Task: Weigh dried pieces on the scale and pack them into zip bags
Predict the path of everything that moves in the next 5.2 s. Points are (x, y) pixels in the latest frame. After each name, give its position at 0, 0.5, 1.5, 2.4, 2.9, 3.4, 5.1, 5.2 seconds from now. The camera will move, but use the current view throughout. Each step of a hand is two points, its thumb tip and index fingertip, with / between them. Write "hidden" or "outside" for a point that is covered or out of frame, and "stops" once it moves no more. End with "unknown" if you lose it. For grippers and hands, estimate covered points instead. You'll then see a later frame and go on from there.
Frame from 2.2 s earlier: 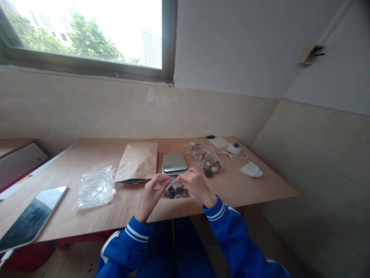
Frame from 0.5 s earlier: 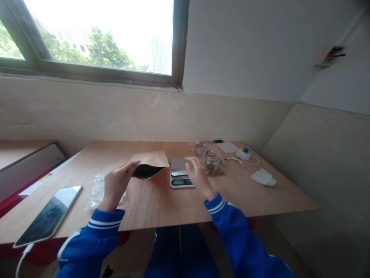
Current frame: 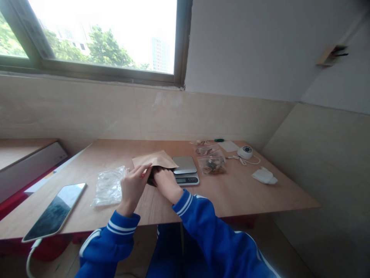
left hand: (150, 169)/(150, 166) (150, 170)/(151, 167) (143, 159)/(144, 158) (146, 163)/(146, 161) (146, 171)/(147, 167) (146, 169)/(147, 166) (143, 176)/(143, 170) (143, 176)/(143, 170)

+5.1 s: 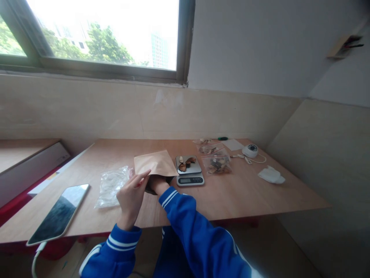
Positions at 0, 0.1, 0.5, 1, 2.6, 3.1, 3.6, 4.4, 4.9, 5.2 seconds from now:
left hand: (146, 176)/(147, 171) (146, 176)/(147, 171) (145, 173)/(146, 168) (142, 166)/(141, 163) (144, 170)/(145, 165) (147, 177)/(148, 171) (148, 178)/(149, 173) (145, 169)/(145, 164) stops

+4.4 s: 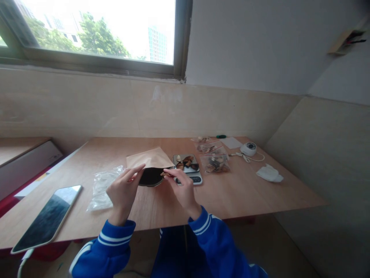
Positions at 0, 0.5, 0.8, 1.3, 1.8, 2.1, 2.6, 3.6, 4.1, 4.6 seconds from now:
brown kraft paper pouch: (150, 164) (150, 163) (150, 164) (150, 163) (151, 163) (151, 163) (150, 163) (150, 163) (150, 156) (149, 157)
left hand: (140, 169)/(140, 164) (140, 168)/(141, 164) (138, 168)/(139, 164) (140, 168)/(140, 164) (142, 168)/(142, 164) (142, 169)/(142, 164) (141, 169)/(141, 165) (139, 169)/(139, 164) (145, 169)/(146, 166) (123, 180)/(121, 177)
right hand: (168, 177)/(163, 171) (187, 167)/(182, 165) (193, 164)/(189, 162) (211, 173)/(210, 171) (210, 173)/(210, 171) (210, 173)/(209, 171) (200, 157)/(198, 156) (208, 170)/(203, 168) (210, 173)/(205, 172) (209, 173)/(204, 172)

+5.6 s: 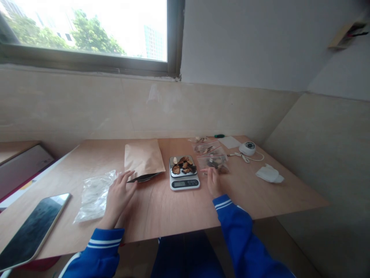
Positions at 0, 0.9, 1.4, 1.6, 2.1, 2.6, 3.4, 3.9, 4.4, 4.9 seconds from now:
brown kraft paper pouch: (144, 160) (145, 165) (145, 167) (146, 167) (147, 167) (146, 165) stops
left hand: (134, 181)/(134, 173) (134, 168)/(135, 164) (140, 179)/(141, 173) (143, 180)/(145, 174) (144, 180)/(146, 175) (139, 176)/(140, 171) (136, 181)/(138, 175) stops
right hand: (210, 169)/(201, 171) (145, 184)/(147, 188) unknown

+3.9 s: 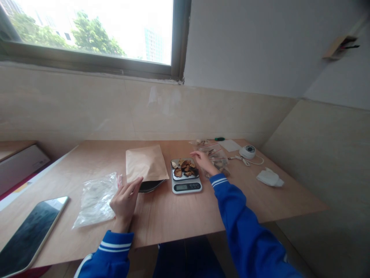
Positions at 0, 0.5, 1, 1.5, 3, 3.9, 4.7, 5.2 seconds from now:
small dried brown piece: hidden hidden hidden hidden hidden hidden (187, 171) (215, 191)
left hand: (138, 184)/(141, 178) (139, 184)/(141, 178) (139, 183)/(141, 178) (135, 184)/(140, 177) (120, 186)/(120, 182) (120, 188)/(121, 184) (121, 188)/(121, 184) (121, 188)/(118, 183)
right hand: (195, 156)/(189, 155) (191, 165)/(191, 162) (193, 163)/(194, 160) (213, 183)/(211, 180) (213, 186)/(211, 183) (193, 157)/(193, 157) (187, 171)/(186, 172) (216, 190)/(215, 192)

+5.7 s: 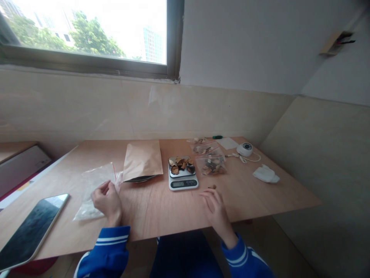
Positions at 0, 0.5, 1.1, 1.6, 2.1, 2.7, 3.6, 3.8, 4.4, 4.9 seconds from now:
clear zip bag with red seal: (99, 184) (155, 167) (171, 164) (162, 167) (162, 167) (157, 168) (158, 168) (159, 169) (159, 171) (156, 174)
bunch of dried brown pieces: (182, 166) (182, 166) (182, 166) (182, 166) (181, 164) (178, 163) (183, 160) (179, 156) (162, 174) (161, 180)
left hand: (110, 183)/(111, 183) (156, 192)/(159, 181) (154, 173)/(155, 170) (154, 175)/(151, 173) stops
right hand: (205, 198)/(200, 195) (162, 183)/(155, 176) (187, 163)/(185, 154) (183, 170)/(185, 159) (188, 162)/(188, 164) (176, 150)/(177, 147) (181, 159)/(179, 159) (181, 150)/(175, 154) (161, 151)/(159, 159) (173, 166)/(173, 163)

